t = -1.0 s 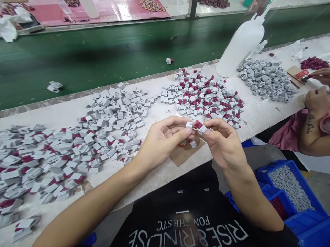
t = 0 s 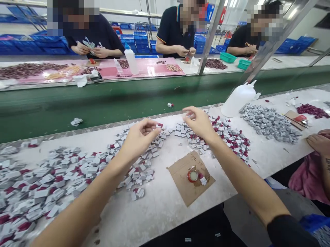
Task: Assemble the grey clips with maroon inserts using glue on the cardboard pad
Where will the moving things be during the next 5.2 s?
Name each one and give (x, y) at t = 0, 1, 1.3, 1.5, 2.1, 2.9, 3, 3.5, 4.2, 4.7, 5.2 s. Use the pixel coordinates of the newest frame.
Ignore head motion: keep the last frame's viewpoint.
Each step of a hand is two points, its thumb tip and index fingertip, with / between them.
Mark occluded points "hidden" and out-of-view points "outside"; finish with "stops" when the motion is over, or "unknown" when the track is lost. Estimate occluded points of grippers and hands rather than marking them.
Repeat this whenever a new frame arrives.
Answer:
grey clip with maroon insert: (159, 126) (58, 123) stops
grey clip with maroon insert: (171, 105) (224, 136) (230, 151) (223, 163) (214, 178) (208, 177) (207, 177) (206, 177) (215, 172) (224, 160) (217, 159)
small grey clip: hidden hidden hidden hidden (172, 129) (182, 176) (181, 174) (181, 172) (191, 166) (206, 155) (206, 154)
left hand: (166, 130)/(161, 127) (165, 125)/(167, 120) (165, 128)/(164, 128) (163, 130)/(164, 130) (175, 129)/(172, 131) (187, 174)/(187, 177) (186, 173)/(187, 173) (187, 178)/(186, 176) (197, 171)/(194, 165) (213, 159)/(208, 154) (211, 158)/(208, 154)
right hand: (183, 119)/(180, 112) (223, 136)/(220, 133) (230, 150)/(225, 148) (221, 162)/(219, 159) (212, 178)/(211, 176) (208, 179)/(208, 180) (208, 179)/(207, 180) (207, 180)/(206, 181) (214, 172)/(215, 172) (220, 158)/(219, 156) (214, 158)/(213, 156)

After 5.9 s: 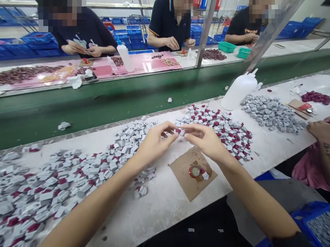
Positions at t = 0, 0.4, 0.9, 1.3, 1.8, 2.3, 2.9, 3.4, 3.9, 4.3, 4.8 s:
grey clip with maroon insert: (179, 132) (155, 112) (163, 103) (70, 123) stops
grey clip with maroon insert: (170, 100) (163, 102) (183, 100) (205, 125) (202, 168) (206, 172) (208, 173) (208, 174) (220, 159) (219, 158) (212, 151)
small grey clip: hidden hidden hidden hidden hidden hidden (180, 154) (188, 157) (200, 152) (206, 152) (200, 149)
left hand: (179, 133)/(179, 132) (153, 116)/(151, 113) (161, 108)/(160, 104) (201, 124)/(199, 123) (186, 163)/(186, 158) (152, 138)/(158, 136) (189, 159)/(176, 154) (194, 162)/(189, 158) (206, 158)/(203, 151) (216, 160)/(210, 152) (206, 155)/(204, 150)
right hand: (184, 134)/(179, 129) (162, 105)/(160, 101) (180, 99)/(181, 100) (201, 133)/(208, 129) (206, 170)/(204, 171) (207, 171)/(206, 174) (207, 176)/(207, 177) (206, 174)/(205, 175) (219, 159)/(219, 156) (218, 157)/(217, 153) (206, 154)/(206, 152)

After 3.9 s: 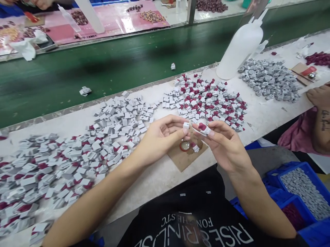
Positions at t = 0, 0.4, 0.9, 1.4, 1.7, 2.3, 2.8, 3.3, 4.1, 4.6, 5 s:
grey clip with maroon insert: (205, 128) (203, 126) (192, 117) (97, 63) (115, 59) (133, 56) stops
grey clip with maroon insert: (173, 67) (173, 67) (173, 67) (173, 67) (134, 55) (201, 116) (184, 138) (193, 144) (192, 145) (200, 135) (201, 125)
small grey clip: hidden hidden hidden hidden hidden hidden hidden hidden (168, 133) (179, 130) (187, 127)
left hand: (192, 131)/(190, 124) (202, 131)/(197, 124) (192, 127)/(190, 122) (137, 94)/(133, 92) (138, 87)/(133, 80) (153, 79)/(150, 70) (186, 133)/(186, 137) (145, 124)/(154, 119) (175, 137)/(170, 131) (185, 135)/(179, 130) (194, 133)/(191, 128)
right hand: (206, 131)/(207, 129) (205, 128)/(205, 125) (192, 127)/(193, 124) (144, 74)/(149, 72) (143, 72)/(147, 68) (197, 122)/(198, 116) (187, 141)/(184, 138) (199, 145)/(197, 143) (195, 148)/(192, 148) (200, 139)/(201, 136) (201, 130)/(200, 126)

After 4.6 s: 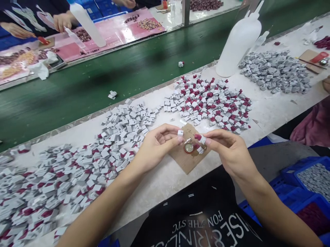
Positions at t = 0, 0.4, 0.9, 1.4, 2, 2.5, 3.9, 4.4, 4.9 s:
grey clip with maroon insert: (200, 139) (198, 131) (186, 127) (145, 110) (152, 79) (18, 112) stops
small grey clip: (180, 133) (188, 130) (181, 126) hidden hidden hidden hidden hidden hidden
grey clip with maroon insert: (181, 64) (181, 64) (181, 64) (154, 69) (157, 63) (175, 96) (193, 148) (193, 148) (194, 132)
small grey clip: hidden hidden hidden hidden hidden hidden (165, 142) (170, 139) (185, 130)
left hand: (187, 138)/(181, 133) (196, 135)/(192, 130) (187, 131)/(186, 127) (147, 112)/(146, 108) (150, 84)/(148, 78) (181, 106)/(184, 104) (164, 143)/(168, 140) (174, 141)/(172, 138) (193, 134)/(190, 129)
right hand: (202, 141)/(203, 138) (203, 132)/(202, 128) (188, 130)/(185, 127) (155, 75)/(154, 68) (160, 71)/(164, 66) (184, 102)/(188, 104) (200, 151)/(196, 151) (200, 150)/(197, 151) (199, 132)/(199, 127)

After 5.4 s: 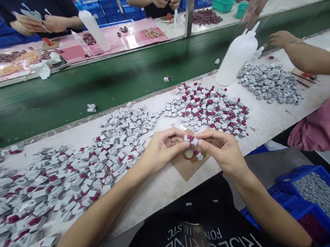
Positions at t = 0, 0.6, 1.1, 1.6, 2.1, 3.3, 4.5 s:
grey clip with maroon insert: (193, 140) (138, 104) (142, 77) (25, 122) stops
grey clip with maroon insert: (167, 79) (152, 79) (159, 80) (178, 90) (178, 153) (194, 158) (197, 136)
small grey clip: hidden hidden hidden hidden hidden (147, 133) (186, 134)
left hand: (196, 143)/(193, 140) (145, 108)/(142, 106) (151, 88)/(146, 87) (183, 98)/(183, 97) (183, 155)/(182, 150) (151, 137)/(143, 136) (195, 139)/(192, 133)
right hand: (195, 141)/(193, 137) (159, 87)/(156, 81) (154, 81)/(156, 80) (182, 93)/(182, 98) (192, 155)/(186, 150) (199, 158)/(197, 159) (198, 135)/(197, 134)

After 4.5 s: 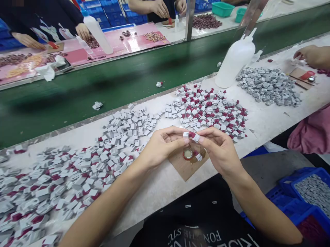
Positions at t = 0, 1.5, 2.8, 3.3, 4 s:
grey clip with maroon insert: (194, 137) (135, 83) (136, 95) stops
grey clip with maroon insert: (159, 84) (158, 83) (192, 153) (193, 154) (198, 140)
small grey clip: hidden hidden (146, 109) (172, 147) (178, 143)
left hand: (194, 140)/(191, 134) (149, 92)/(143, 90) (149, 114)/(150, 111) (173, 148)/(175, 146) (179, 148)/(177, 146)
right hand: (197, 136)/(196, 136) (154, 87)/(153, 83) (198, 155)/(195, 155) (200, 157)/(195, 157) (200, 142)/(200, 140)

